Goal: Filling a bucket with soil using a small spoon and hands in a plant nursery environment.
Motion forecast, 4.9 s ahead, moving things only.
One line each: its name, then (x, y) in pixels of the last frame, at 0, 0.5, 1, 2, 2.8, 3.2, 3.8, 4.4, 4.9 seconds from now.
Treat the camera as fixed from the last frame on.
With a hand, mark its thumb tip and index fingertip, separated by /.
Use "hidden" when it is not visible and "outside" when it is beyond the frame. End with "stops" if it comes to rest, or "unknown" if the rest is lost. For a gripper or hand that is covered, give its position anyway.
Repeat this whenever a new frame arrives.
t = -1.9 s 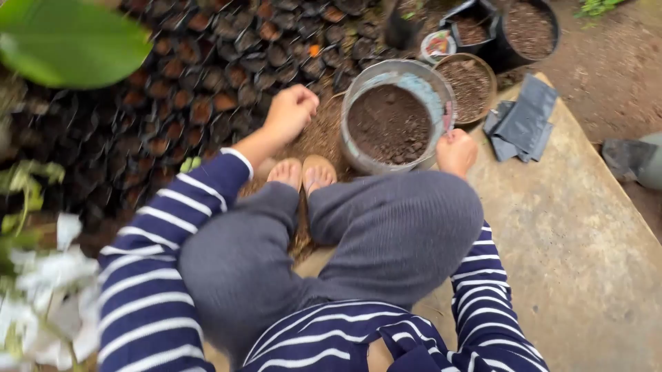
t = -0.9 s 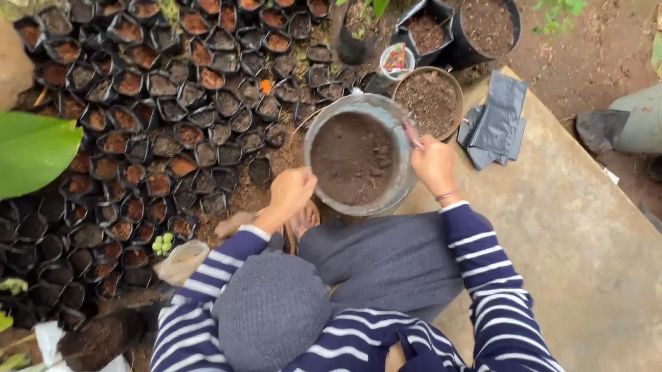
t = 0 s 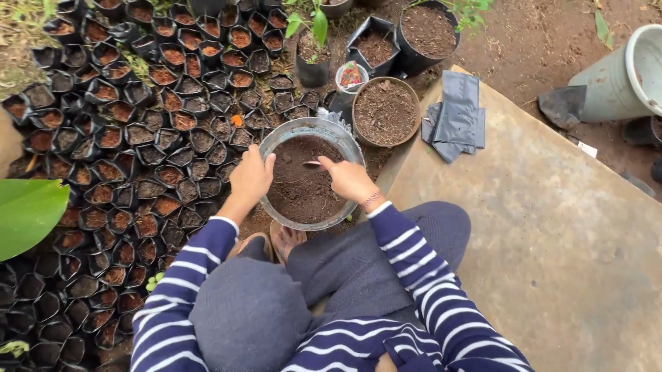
small pink spoon: (314, 163) (292, 162) (308, 170) (294, 151) (295, 177) (281, 182) (280, 159) hidden hidden
left hand: (272, 156)/(257, 155) (269, 160)/(258, 161) (264, 162)/(257, 167) stops
right hand: (338, 176)/(323, 164) (304, 168)/(297, 159) (321, 173)/(310, 174) (304, 156)/(298, 151) (303, 174)/(293, 176) (292, 187)/(278, 185) (281, 164)/(284, 158) (306, 190)/(309, 184) (313, 190)/(317, 189)

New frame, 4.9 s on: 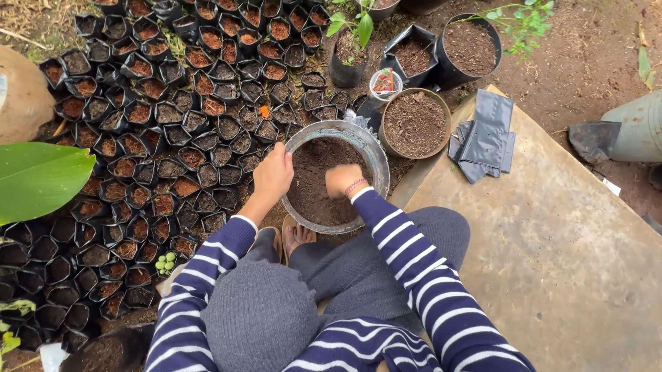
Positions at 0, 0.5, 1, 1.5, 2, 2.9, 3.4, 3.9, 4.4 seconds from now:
small pink spoon: hidden (309, 156) (325, 180) (316, 148) (308, 176) (318, 155) (323, 160) (329, 165) (305, 164)
right hand: (334, 188)/(337, 187) (314, 161)/(315, 157) (333, 192)/(335, 191) (322, 154)/(324, 153) (318, 181)/(309, 179) (319, 158)/(322, 157) (330, 184)/(333, 189) (339, 166)/(338, 172) (313, 171)/(307, 164)

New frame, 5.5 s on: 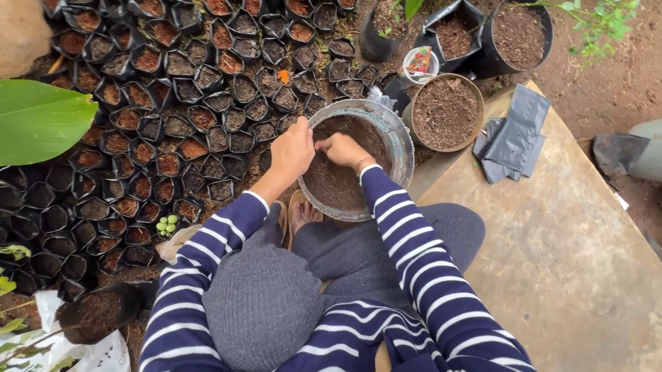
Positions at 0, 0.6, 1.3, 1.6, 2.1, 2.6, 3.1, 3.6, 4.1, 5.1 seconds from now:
small pink spoon: (317, 147) (357, 187) (329, 152) (340, 185) (331, 130) (332, 176) (369, 153) (376, 157) (367, 146) hidden
right hand: (329, 151)/(315, 148) (366, 185)/(353, 192) (334, 157)/(329, 154) (347, 187)/(343, 186) (339, 141)/(331, 133) (339, 182)/(338, 181) (384, 169)/(378, 161) (395, 162)/(392, 152) (381, 149)/(386, 148) (329, 139)/(332, 143)

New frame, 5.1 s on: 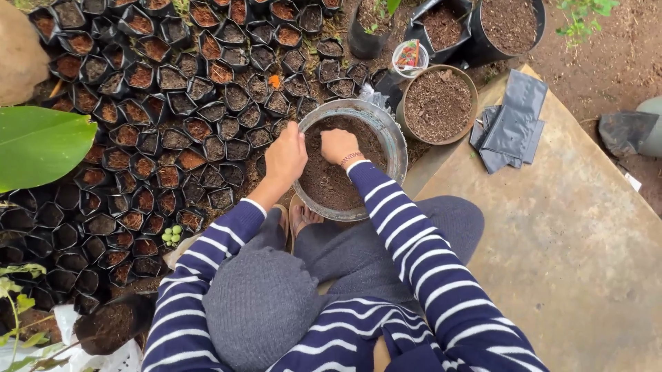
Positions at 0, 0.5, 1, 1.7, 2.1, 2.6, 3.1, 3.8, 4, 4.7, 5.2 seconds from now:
small pink spoon: hidden hidden (336, 124) (345, 187) (328, 134) (327, 169) (326, 132) (339, 136) (319, 137) (354, 151) (352, 148)
left hand: (301, 134)/(297, 135) (300, 136)/(297, 137) (300, 136)/(297, 136) (301, 137)/(297, 138) (299, 139)/(297, 138) (298, 141)/(297, 138) (298, 142)/(296, 138) (299, 142)/(296, 138) (300, 142)/(297, 138) (272, 100)/(267, 96) (285, 105)/(285, 107)
right hand: (323, 143)/(327, 146) (331, 182)/(332, 183) (346, 130)/(346, 121) (349, 179)/(349, 183) (338, 138)/(333, 131) (329, 172)/(330, 174) (338, 141)/(327, 131) (347, 145)/(338, 142) (331, 147)/(320, 140) (375, 160)/(368, 156) (367, 154)/(366, 151)

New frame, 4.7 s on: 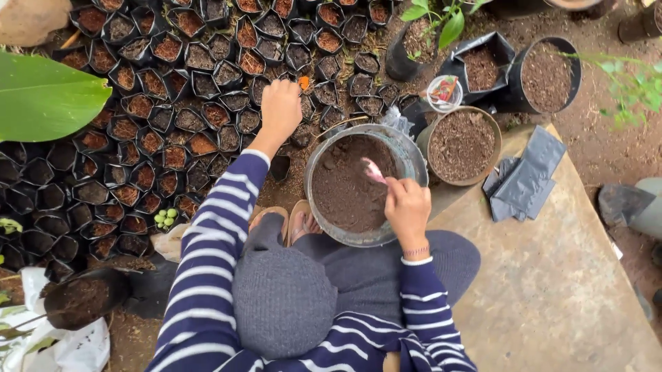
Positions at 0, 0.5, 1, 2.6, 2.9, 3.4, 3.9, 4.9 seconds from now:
gray bucket of soil: (366, 185) (366, 185) (366, 185) (366, 185) (366, 185) (366, 185) (382, 182) (387, 172)
small pink spoon: (374, 173) (372, 169) (370, 170) (385, 157) (382, 165) (385, 167) (380, 159) hidden
left hand: (300, 99)/(296, 94) (309, 102)/(308, 104) (307, 96)/(308, 95) outside outside (224, 127)/(228, 125) (362, 138)/(350, 116) (363, 142)/(346, 121)
right hand: (393, 188)/(388, 182) (386, 179)/(386, 175) (386, 179)/(384, 177) (395, 168)/(407, 166) (394, 174)/(406, 173) (396, 180)/(401, 175) (396, 175)/(383, 156) (380, 193)/(380, 193)

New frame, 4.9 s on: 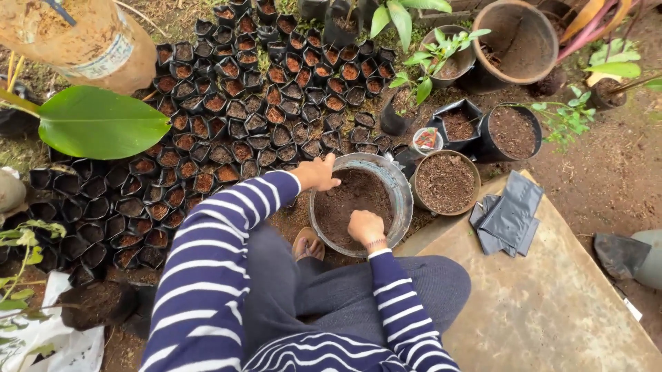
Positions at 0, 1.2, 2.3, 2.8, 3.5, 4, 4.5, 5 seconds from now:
gray bucket of soil: (361, 205) (361, 194) (350, 188) (353, 197) (358, 198) (355, 200) stops
small pink spoon: hidden (356, 201) (349, 199) (358, 172) (334, 200) (336, 174) (328, 214) (329, 188)
left hand: (341, 180)/(328, 165) (322, 167)/(323, 158) (306, 170)/(306, 168) (334, 172)/(319, 162) (332, 169)/(326, 163) (322, 165)/(321, 167) stops
right hand: (356, 225)/(358, 227) (366, 216)/(367, 206) (362, 209)/(358, 195) (368, 185)/(361, 172) (337, 204)/(335, 204) (347, 184)/(340, 173) (331, 214)/(329, 219) (337, 195)/(332, 188)

